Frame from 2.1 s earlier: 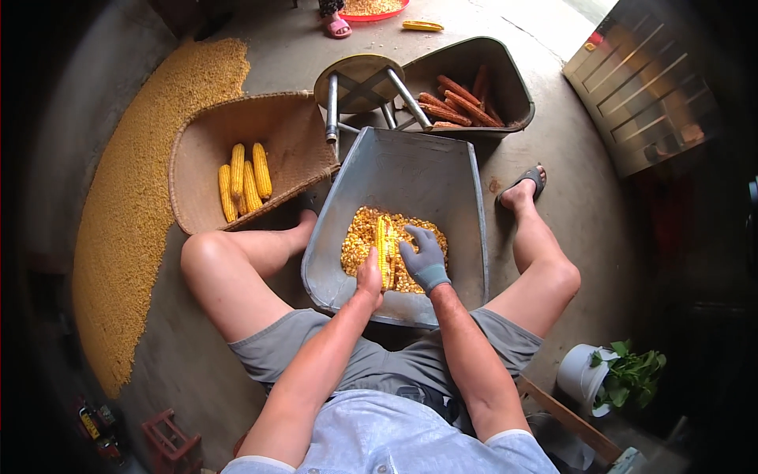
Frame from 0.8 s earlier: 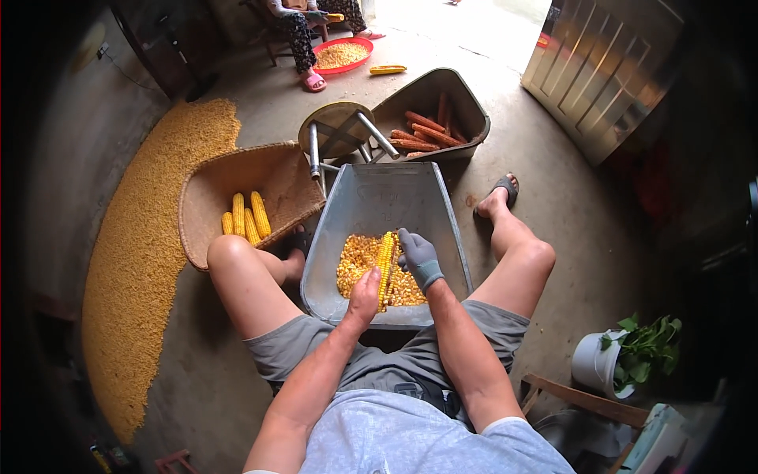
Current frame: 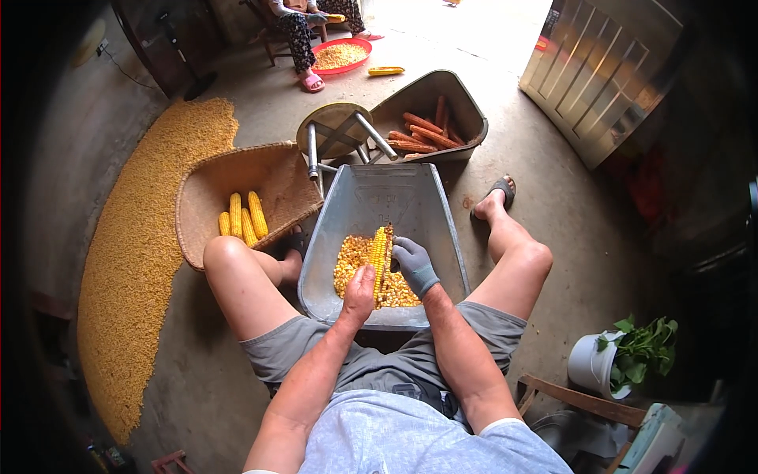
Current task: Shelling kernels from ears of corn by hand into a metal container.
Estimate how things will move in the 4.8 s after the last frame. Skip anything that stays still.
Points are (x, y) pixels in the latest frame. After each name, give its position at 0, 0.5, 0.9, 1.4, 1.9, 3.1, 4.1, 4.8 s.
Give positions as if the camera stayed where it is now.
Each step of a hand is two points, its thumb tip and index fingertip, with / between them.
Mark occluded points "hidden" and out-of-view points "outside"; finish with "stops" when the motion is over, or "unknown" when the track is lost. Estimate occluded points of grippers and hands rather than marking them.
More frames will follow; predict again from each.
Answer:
left hand: (370, 268)/(378, 271) (375, 273)/(384, 277) (374, 270)/(382, 279) (399, 285)/(391, 281) (392, 286)/(384, 275) (391, 284)/(376, 254) (388, 283)/(376, 260) (387, 281)/(374, 252)
right hand: (394, 246)/(386, 243) (389, 239)/(392, 251) (381, 245)/(388, 256) (405, 238)/(399, 251) (385, 244)/(392, 256) (382, 245)/(382, 262) (375, 258)/(374, 262) (368, 268)/(369, 264)

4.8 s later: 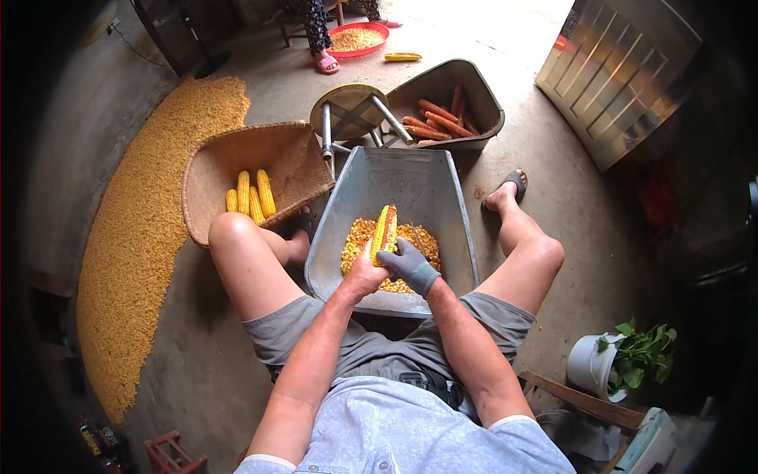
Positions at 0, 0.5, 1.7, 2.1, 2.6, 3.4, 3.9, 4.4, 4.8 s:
partly shelled ear of yellow corn: (384, 237) (386, 234) (412, 244) (411, 253) (410, 256) (398, 240) stops
left hand: (399, 266)/(388, 236) (400, 265)/(392, 237) (402, 256)/(409, 266) (396, 254)/(399, 274) (401, 255)/(401, 276) (386, 242)/(392, 256) (387, 239)/(392, 256) (385, 235)/(394, 249) (383, 238)/(388, 250)
right hand: (381, 251)/(381, 247) (383, 254)/(384, 243) (422, 220)/(416, 223) (419, 223)/(414, 233) (411, 226)/(410, 235) (390, 262)/(397, 261) (392, 266)/(399, 263) stops

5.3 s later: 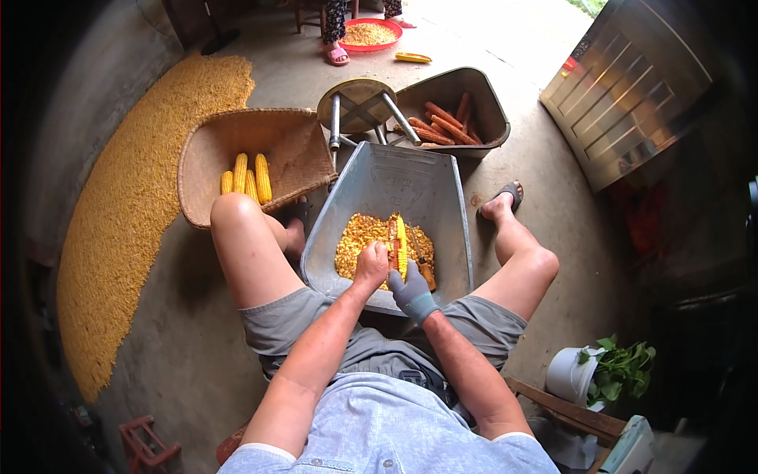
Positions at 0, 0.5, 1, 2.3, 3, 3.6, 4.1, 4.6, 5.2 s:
left hand: (385, 241)/(386, 252) (387, 233)/(383, 249) (380, 227)/(380, 243) (375, 226)/(381, 237) (380, 230)/(388, 242) (391, 238)/(393, 252) (387, 240)/(393, 249) (396, 247)/(403, 259) (404, 255)/(406, 263)

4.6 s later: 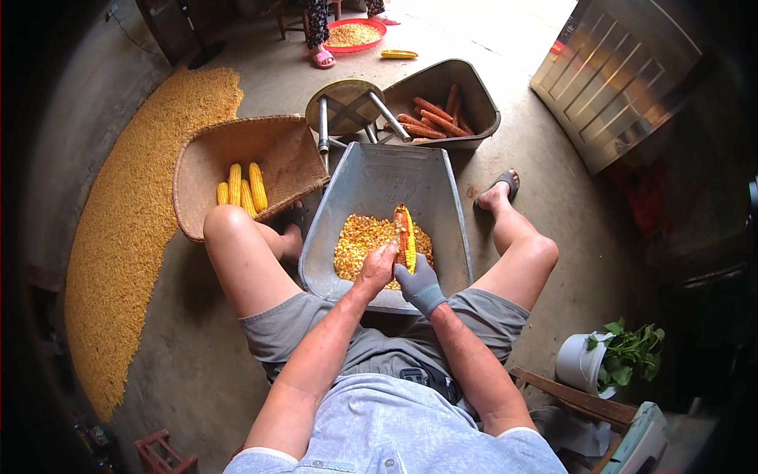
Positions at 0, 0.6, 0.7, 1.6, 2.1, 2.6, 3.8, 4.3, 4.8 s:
partly shelled ear of yellow corn: (405, 241) (406, 240) (405, 241) (406, 250) (411, 248) (410, 250) (405, 254) stops
left hand: (392, 245)/(401, 256) (401, 252)/(404, 260) (411, 257)/(409, 259) (399, 252)/(407, 263) (394, 255)/(397, 268) (396, 256)/(397, 272) (397, 246)/(401, 260) (394, 240)/(402, 261) (407, 250)/(408, 262)
right hand: (395, 266)/(404, 262) (394, 265)/(405, 262) (395, 266)/(408, 261) (412, 221)/(405, 225) (425, 221)/(418, 227) (425, 223)/(418, 230) (420, 224)/(407, 234) (412, 227)/(401, 234) (414, 227)/(405, 236)

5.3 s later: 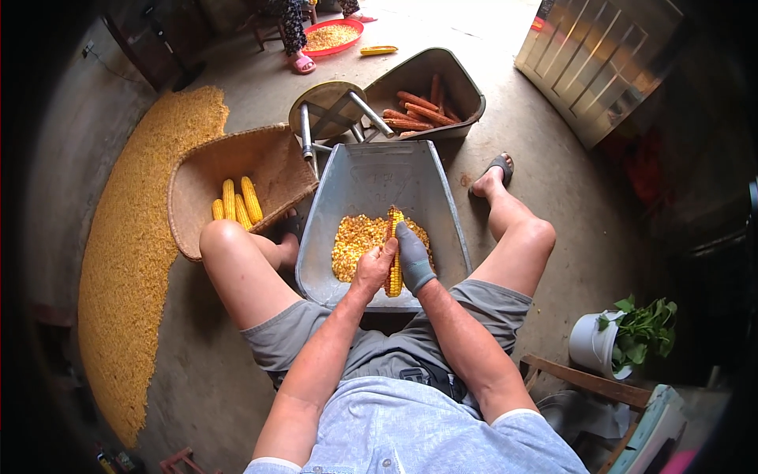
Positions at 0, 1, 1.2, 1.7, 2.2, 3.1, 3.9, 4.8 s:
partly shelled ear of yellow corn: (394, 252) (378, 245) (383, 246) (379, 248) (382, 250) (382, 249) (384, 249) (387, 244)
left hand: (389, 240)/(397, 258) (377, 232)/(380, 250) (372, 231)/(382, 248) (361, 227)/(374, 243) (361, 226)/(376, 238) (359, 228)/(373, 241) (378, 233)/(382, 244) (382, 240)/(386, 249)
right hand: (401, 223)/(389, 234) (378, 271)/(391, 252) (380, 269)/(391, 253) (378, 274)/(391, 253) (382, 278)/(394, 256) (382, 279)/(395, 255) (383, 275)/(397, 254) (385, 269)/(399, 256)

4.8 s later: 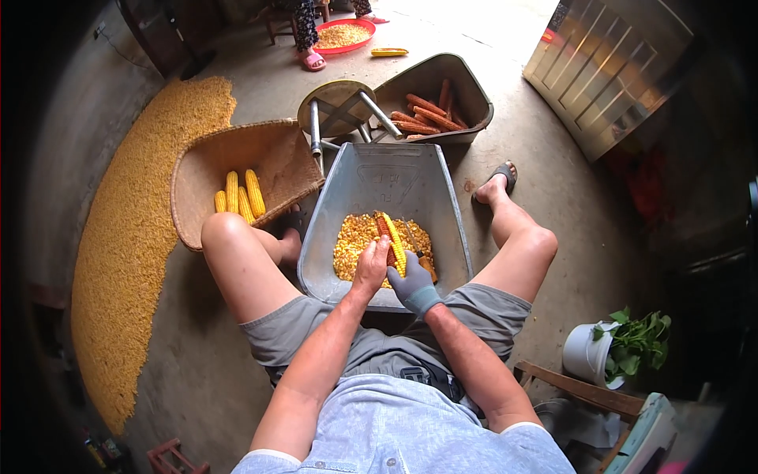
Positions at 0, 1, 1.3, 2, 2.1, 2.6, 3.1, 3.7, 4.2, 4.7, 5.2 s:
partly shelled ear of yellow corn: (391, 244) (393, 238) (391, 241) (398, 241) (398, 245) (405, 249) (408, 245) (405, 247) stops
left hand: (387, 240)/(389, 249) (387, 241)/(396, 249) (386, 242)/(390, 248) (387, 241)/(397, 244) (391, 243)/(398, 251) (392, 250)/(397, 266) (387, 247)/(396, 263) (386, 245)/(393, 261) (389, 247)/(397, 264) (396, 253)/(395, 269) (402, 252)/(396, 271)
right hand: (388, 269)/(401, 257) (390, 263)/(401, 250) (389, 264)/(399, 252) (398, 221)/(396, 221) (401, 215)/(399, 218) (414, 216)/(412, 221) (418, 213)/(413, 217) (418, 216)/(413, 220) (424, 213)/(417, 220) (421, 217)/(420, 222) (414, 219)/(418, 223)

